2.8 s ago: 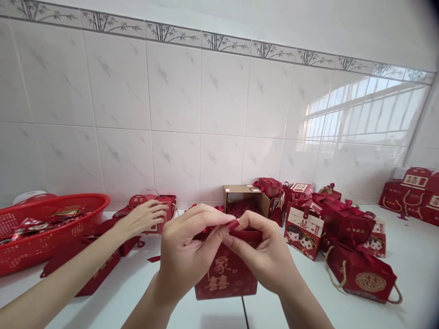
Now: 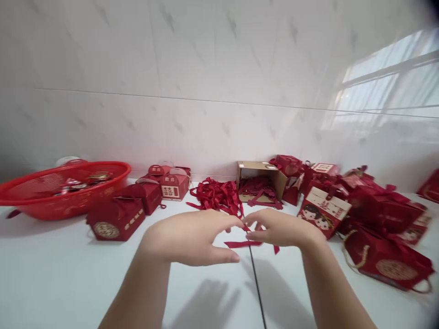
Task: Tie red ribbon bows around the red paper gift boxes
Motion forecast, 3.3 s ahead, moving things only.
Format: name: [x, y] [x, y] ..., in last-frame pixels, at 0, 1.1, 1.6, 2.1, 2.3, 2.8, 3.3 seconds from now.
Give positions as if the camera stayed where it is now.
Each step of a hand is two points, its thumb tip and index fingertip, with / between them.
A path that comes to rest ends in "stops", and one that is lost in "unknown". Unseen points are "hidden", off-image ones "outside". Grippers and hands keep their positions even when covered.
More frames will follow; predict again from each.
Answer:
red gift box with red cord handle: [117, 219] [125, 225] [244, 251] [215, 268] [216, 270] [208, 267] [218, 268]
red satin ribbon: [248, 244] [248, 244] [248, 244] [260, 247] [257, 248] [267, 239] [338, 287]
flat red strap with flower-shaped end: hidden [282, 231] [282, 231] [282, 231] [282, 231] [276, 267] outside
left hand: [239, 255]/[245, 229] [141, 199]/[120, 202] [219, 242]/[215, 208] [222, 236]/[213, 235] [212, 233]/[207, 237] [199, 248]/[209, 222] [221, 255]/[219, 234]
right hand: [250, 239]/[242, 232] [271, 221]/[262, 228] [262, 236]/[253, 236] [248, 269]/[243, 249] [258, 266]/[252, 251] [262, 242]/[262, 242] [374, 168]/[393, 169]

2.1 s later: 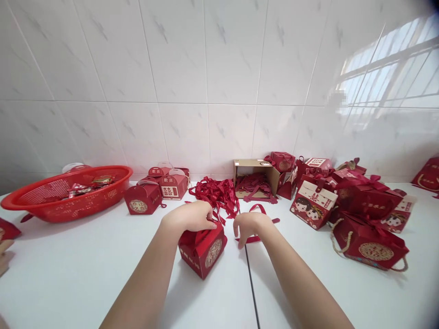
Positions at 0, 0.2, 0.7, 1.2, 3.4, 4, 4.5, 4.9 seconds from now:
red satin ribbon: [254, 238] [252, 239] [258, 229] [308, 262] [317, 244] [261, 253] [252, 250] [250, 250]
flat red strap with flower-shaped end: [272, 221] [272, 221] [264, 255] [250, 314] [281, 215] stops
left hand: [215, 227]/[207, 226] [205, 224]/[201, 228] [194, 238]/[204, 216] [214, 243]/[213, 226] [200, 238]/[207, 237] [213, 233]/[212, 235] [215, 233]/[212, 235] unknown
right hand: [241, 255]/[237, 240] [251, 254]/[247, 241] [252, 231]/[251, 231] [334, 159]/[349, 160] [336, 169]/[347, 153] [238, 232]/[247, 230] [232, 231]/[239, 228] [230, 230]/[233, 228]

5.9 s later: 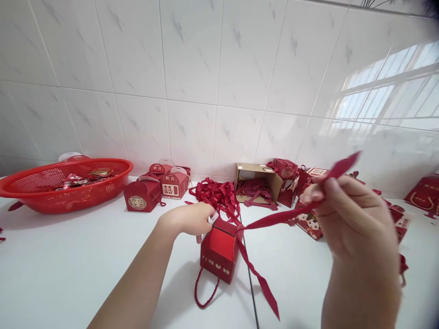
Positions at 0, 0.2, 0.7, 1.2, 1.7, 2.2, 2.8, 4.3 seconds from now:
red gift box with red cord handle: [221, 250] [228, 250] [228, 252] [227, 251] [229, 249] [228, 262] [233, 313] [233, 313]
red satin ribbon: [244, 230] [246, 237] [246, 241] [244, 239] [239, 231] [236, 247] [238, 265] [229, 261]
left hand: [204, 230]/[209, 230] [211, 229]/[216, 226] [209, 227]/[214, 223] [214, 220]/[215, 222] [171, 164]/[170, 157] [225, 229]/[217, 234] [224, 260]/[199, 262] [195, 301]/outside
right hand: [319, 184]/[313, 185] [241, 204]/[250, 216] [227, 224]/[237, 227] [222, 220]/[229, 228] [253, 213]/[251, 216] [243, 244]/[246, 257] [255, 272]/[264, 257] [256, 266]/[246, 283]

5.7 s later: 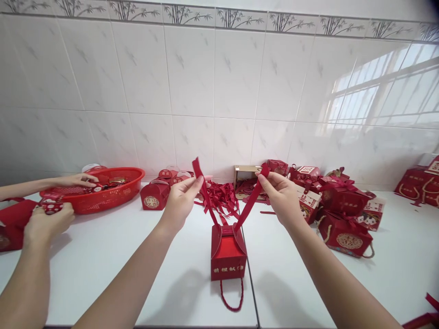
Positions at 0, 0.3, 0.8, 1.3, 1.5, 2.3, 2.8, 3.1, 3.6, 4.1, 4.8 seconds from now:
red satin ribbon: [230, 228] [229, 228] [229, 229] [229, 229] [227, 227] [230, 201] [225, 208] [228, 229] [229, 240] [229, 241] [241, 230]
left hand: [206, 176]/[211, 176] [214, 175]/[219, 175] [211, 181]/[213, 180] [210, 170]/[213, 174] [211, 169]/[214, 173] [237, 201]/[235, 213] [222, 199]/[235, 211] [179, 241]/[182, 240] [200, 240]/[199, 244] [216, 236]/[204, 246] [236, 235]/[234, 237]
right hand: [259, 176]/[256, 177] [256, 171]/[252, 173] [264, 172]/[262, 172] [262, 167]/[259, 169] [263, 167]/[260, 169] [237, 194]/[229, 196] [244, 208]/[230, 201] [276, 219]/[271, 220] [262, 229]/[257, 225] [242, 236]/[246, 230] [246, 225]/[242, 235]

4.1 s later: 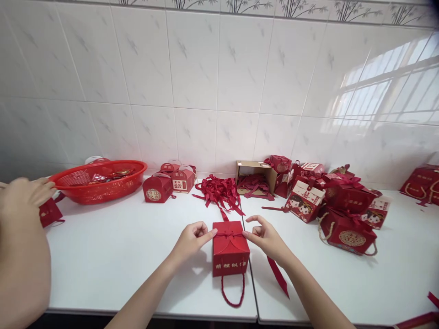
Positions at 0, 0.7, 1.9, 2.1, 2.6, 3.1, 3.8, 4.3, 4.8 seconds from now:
red gift box with red cord handle: [230, 249] [231, 251] [231, 252] [233, 253] [223, 254] [226, 254] [224, 260] stops
red satin ribbon: [230, 235] [242, 224] [229, 230] [229, 229] [228, 223] [223, 230] [221, 232] [221, 232] [233, 221]
left hand: [217, 229]/[205, 238] [237, 229]/[235, 231] [221, 225]/[209, 238] [219, 225]/[206, 241] [243, 197]/[246, 198] [213, 226]/[224, 220] [213, 236]/[207, 241] [203, 227]/[202, 230] [239, 210]/[244, 201]
right hand: [243, 230]/[247, 224] [248, 219]/[244, 229] [232, 230]/[229, 231] [231, 231]/[228, 231] [228, 235]/[223, 235] [225, 229]/[223, 234] [226, 230]/[224, 235] [228, 230]/[229, 234] [226, 230]/[230, 243]

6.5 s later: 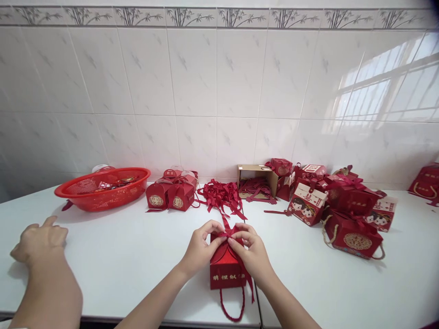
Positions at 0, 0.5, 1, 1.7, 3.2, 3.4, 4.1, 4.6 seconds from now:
red gift box with red cord handle: [228, 261] [229, 258] [227, 258] [228, 267] [226, 272] stops
red satin ribbon: [228, 235] [231, 234] [230, 233] [230, 241] [232, 249] [229, 248] [232, 246] [233, 245]
left hand: [224, 235]/[224, 234] [224, 231]/[223, 230] [226, 235]/[227, 240] [222, 240]/[229, 242] [228, 243]/[218, 248] [230, 240]/[219, 245] [235, 243]/[219, 243] [235, 245]/[220, 245]
right hand: [230, 239]/[228, 242] [232, 234]/[227, 244] [237, 233]/[230, 243] [239, 245]/[233, 233] unknown

